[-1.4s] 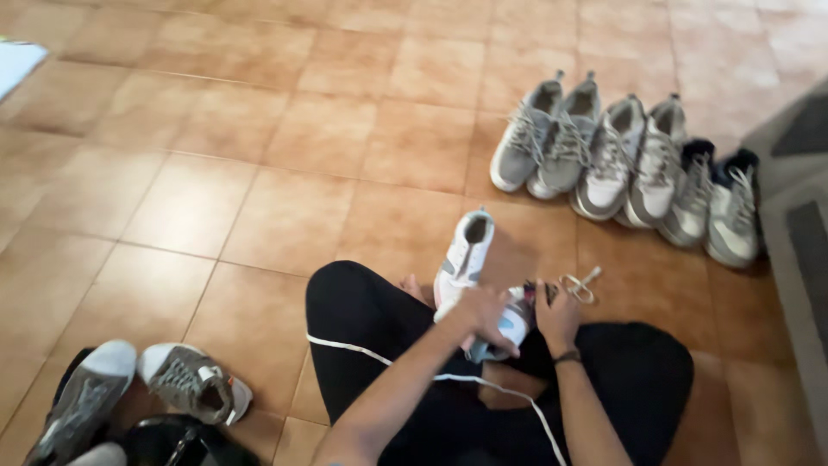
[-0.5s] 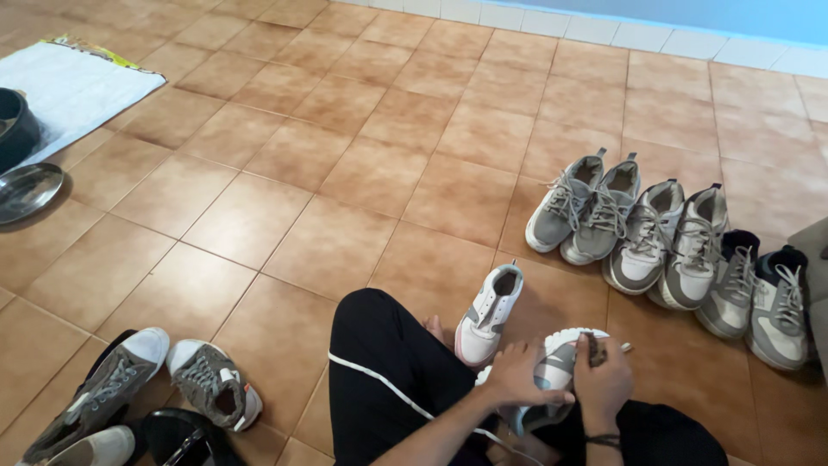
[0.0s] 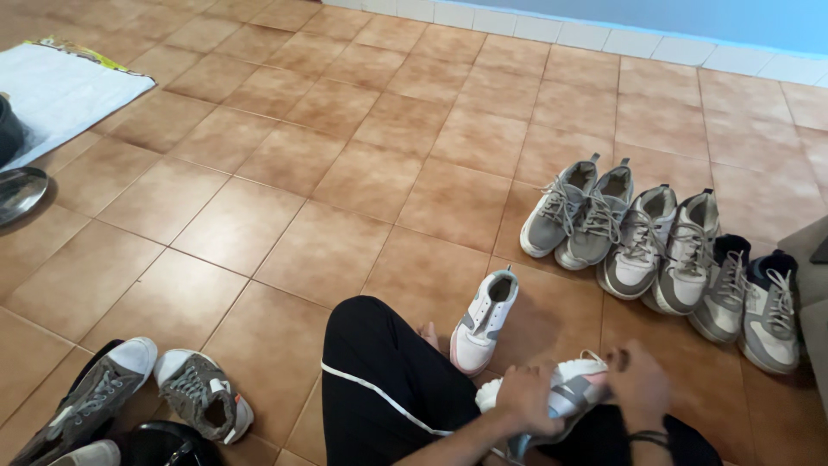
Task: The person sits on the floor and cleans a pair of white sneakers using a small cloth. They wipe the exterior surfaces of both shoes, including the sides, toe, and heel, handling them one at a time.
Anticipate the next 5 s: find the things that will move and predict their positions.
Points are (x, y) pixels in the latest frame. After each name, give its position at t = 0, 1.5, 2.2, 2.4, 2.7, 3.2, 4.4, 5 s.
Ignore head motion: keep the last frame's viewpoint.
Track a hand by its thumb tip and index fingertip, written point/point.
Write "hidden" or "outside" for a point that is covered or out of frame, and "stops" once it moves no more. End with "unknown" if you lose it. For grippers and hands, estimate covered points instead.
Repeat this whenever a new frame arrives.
white sneaker with pink, blue and grey panels: (559, 392) (550, 396) (514, 387) (505, 402) (505, 394) (496, 384) (461, 391) (462, 391)
small dark and pink patterned cloth: (617, 361) (609, 361) (564, 337) (522, 350) (531, 366) (527, 370) (495, 358) (498, 357)
left hand: (558, 422)/(550, 368) (551, 420)/(547, 368) (506, 342)/(522, 338) (497, 338)/(505, 348) (477, 345)/(498, 348) (470, 351)/(490, 347) (452, 388)/(455, 363) (452, 388)/(458, 364)
right hand: (604, 350)/(615, 355) (606, 354)/(615, 363) (563, 319)/(565, 334) (511, 331)/(523, 341) (519, 337)/(523, 350) (515, 358)/(515, 371) (483, 351)/(491, 354) (483, 351)/(490, 349)

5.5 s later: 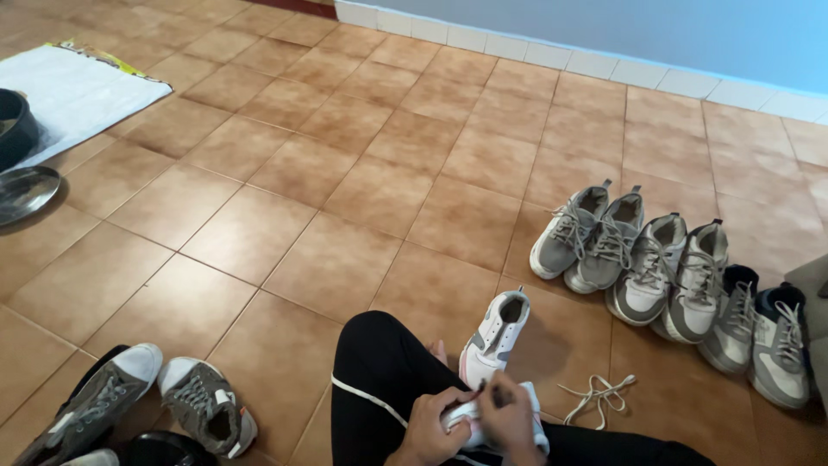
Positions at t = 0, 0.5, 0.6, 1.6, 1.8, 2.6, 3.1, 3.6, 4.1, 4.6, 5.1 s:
white sneaker with pink, blue and grey panels: (481, 421) (489, 436) (486, 433) (521, 397) (526, 404) (545, 413) (519, 360) (507, 398) (517, 405) (544, 392) (513, 400)
small dark and pink patterned cloth: (498, 395) (535, 400) (536, 402) (598, 355) (565, 335) (645, 385) (537, 415) (544, 384) (573, 373) (635, 350) (573, 378)
left hand: (467, 422)/(469, 401) (500, 429)/(488, 398) (506, 428)/(494, 393) (514, 405)/(503, 337) (541, 393)/(513, 323) (547, 431)/(524, 350) (522, 366)/(491, 332) (515, 387)/(476, 341) (538, 401)/(500, 336) (542, 442)/(508, 341) (490, 335)/(511, 315)
right hand: (485, 390)/(491, 392) (531, 388)/(541, 393) (527, 396)/(540, 393) (593, 342)/(601, 333) (553, 330)/(568, 329) (656, 370)/(663, 367) (534, 402)/(544, 403) (542, 378)/(550, 377) (564, 359)/(576, 361) (615, 343)/(636, 332) (574, 363)/(569, 362)

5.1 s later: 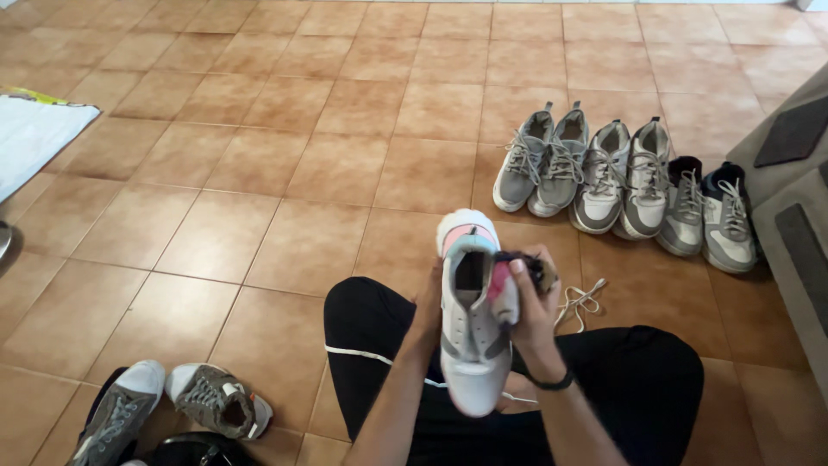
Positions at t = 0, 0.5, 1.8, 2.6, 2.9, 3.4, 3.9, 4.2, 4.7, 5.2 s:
white sneaker with pink, blue and grey panels: (472, 315) (472, 319) (444, 297) (446, 281) (472, 287) (463, 279) (457, 283) (452, 280) (458, 259) (464, 265)
small dark and pink patterned cloth: (516, 280) (521, 271) (473, 310) (538, 309) (573, 301) (542, 315) (531, 322) (526, 321) (535, 307) (539, 313)
left hand: (438, 261)/(460, 241) (440, 290)/(466, 263) (421, 269)/(452, 245) (384, 263)/(435, 209) (423, 254)/(444, 224) (424, 249)/(434, 230) (412, 248)/(396, 222) (394, 256)/(368, 237) (441, 262)/(420, 236) (448, 265)/(444, 269)
right hand: (514, 265)/(511, 267) (505, 258)/(511, 259) (471, 292)/(483, 297) (530, 295)/(531, 292) (563, 305)/(582, 283) (515, 327)/(526, 293) (498, 332)/(510, 308) (494, 327)/(510, 303) (500, 311)/(523, 284) (505, 316)/(528, 289)

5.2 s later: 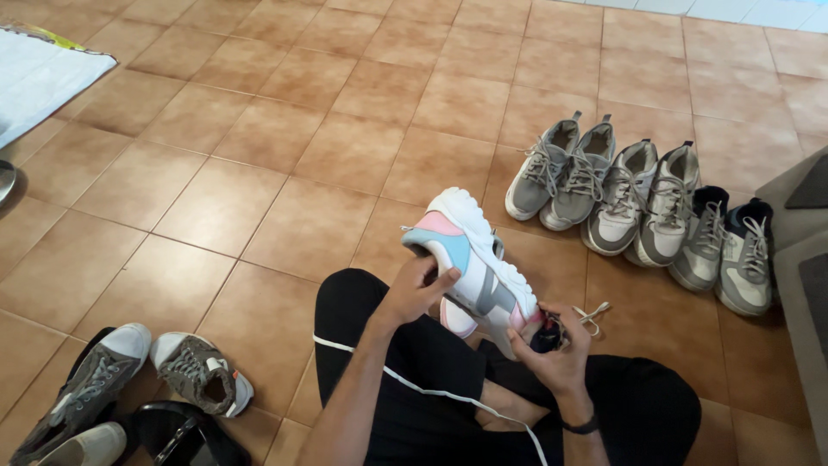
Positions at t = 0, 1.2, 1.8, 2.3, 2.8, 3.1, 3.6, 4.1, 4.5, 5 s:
white sneaker with pink, blue and grey panels: (475, 272) (461, 323) (467, 330) (475, 333) (484, 331) (455, 271) (455, 285) (463, 293) (478, 311) (484, 280)
small dark and pink patterned cloth: (546, 333) (493, 256) (492, 246) (513, 243) (545, 240) (459, 345) (482, 304) (504, 304) (521, 291) (492, 287)
left hand: (458, 271)/(454, 273) (453, 295)/(446, 315) (460, 304)/(452, 315) (469, 306)/(453, 326) (465, 293)/(462, 316) (429, 249)/(443, 268) (422, 251)/(437, 268) (422, 248)/(433, 270) (469, 269)/(463, 294) (463, 251)/(466, 274)
right hand: (510, 331)/(538, 307) (485, 258)/(482, 246) (488, 256)/(488, 240) (508, 243)/(511, 233) (534, 244)/(536, 232) (468, 350)/(463, 330) (476, 311)/(477, 291) (505, 308)/(501, 285) (513, 302)/(521, 277) (491, 290)/(492, 270)

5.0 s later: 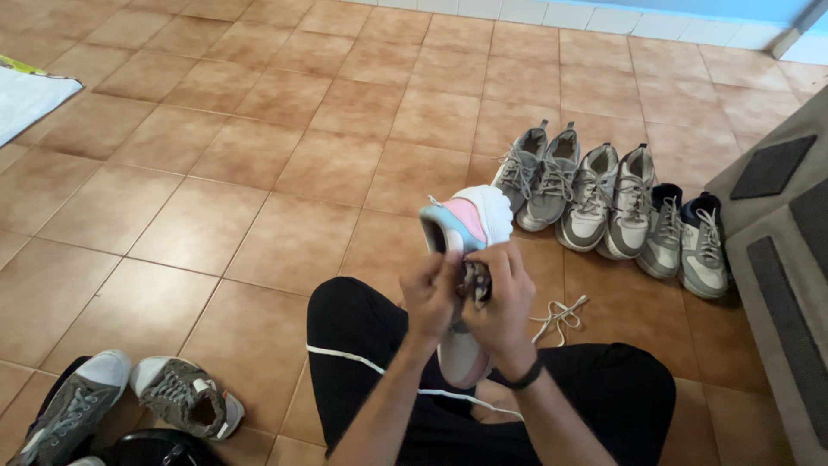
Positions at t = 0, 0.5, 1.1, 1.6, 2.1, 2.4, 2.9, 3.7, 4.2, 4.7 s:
white sneaker with pink, blue and grey panels: (466, 278) (474, 269) (449, 263) (457, 258) (452, 270) (447, 257) (507, 267) (513, 274) (530, 279) (516, 260)
small dark and pink patterned cloth: (475, 281) (500, 286) (487, 325) (453, 344) (479, 299) (543, 335) (494, 354) (494, 354) hidden hidden
left hand: (444, 251)/(448, 273) (453, 251)/(456, 267) (414, 243)/(426, 256) (434, 244)/(448, 259) (433, 246)/(436, 273) (396, 239)/(413, 251) (452, 284)/(467, 294) (454, 292)/(452, 273) (446, 277)/(485, 271) (458, 259)/(497, 254)
right hand: (474, 285)/(474, 264) (485, 291)/(490, 271) (484, 328)/(480, 303) (456, 337)/(453, 313) (484, 303)/(480, 283) (526, 323)/(532, 311) (540, 287)/(566, 267) (531, 299)/(576, 277) (551, 298)/(589, 281) (543, 261)/(563, 237)

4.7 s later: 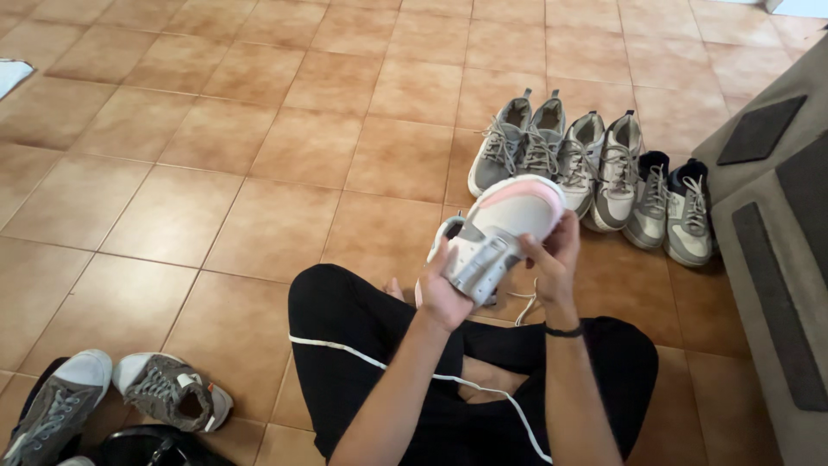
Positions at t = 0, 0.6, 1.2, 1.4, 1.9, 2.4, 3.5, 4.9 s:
white sneaker with pink, blue and grey panels: (498, 236) (451, 251) (434, 252) (439, 258) (424, 252) (430, 252) (435, 271) (448, 272)
small dark and pink patterned cloth: hidden (480, 284) (486, 274) (484, 270) (456, 265) (442, 227) (507, 219) (437, 253)
left hand: (439, 239)/(479, 230) (413, 267)/(434, 253) (438, 275)/(428, 253) (446, 279)/(439, 260) (382, 278)/(415, 258) (402, 282)/(418, 267) (399, 290)/(410, 271) (424, 298)/(435, 282)
right hand: (525, 236)/(545, 209) (465, 315)/(470, 282) (491, 278)/(492, 273) (477, 275)/(480, 263) (441, 269)/(454, 257) (427, 264)/(427, 250) (480, 243)/(479, 226) (438, 260)/(444, 254)

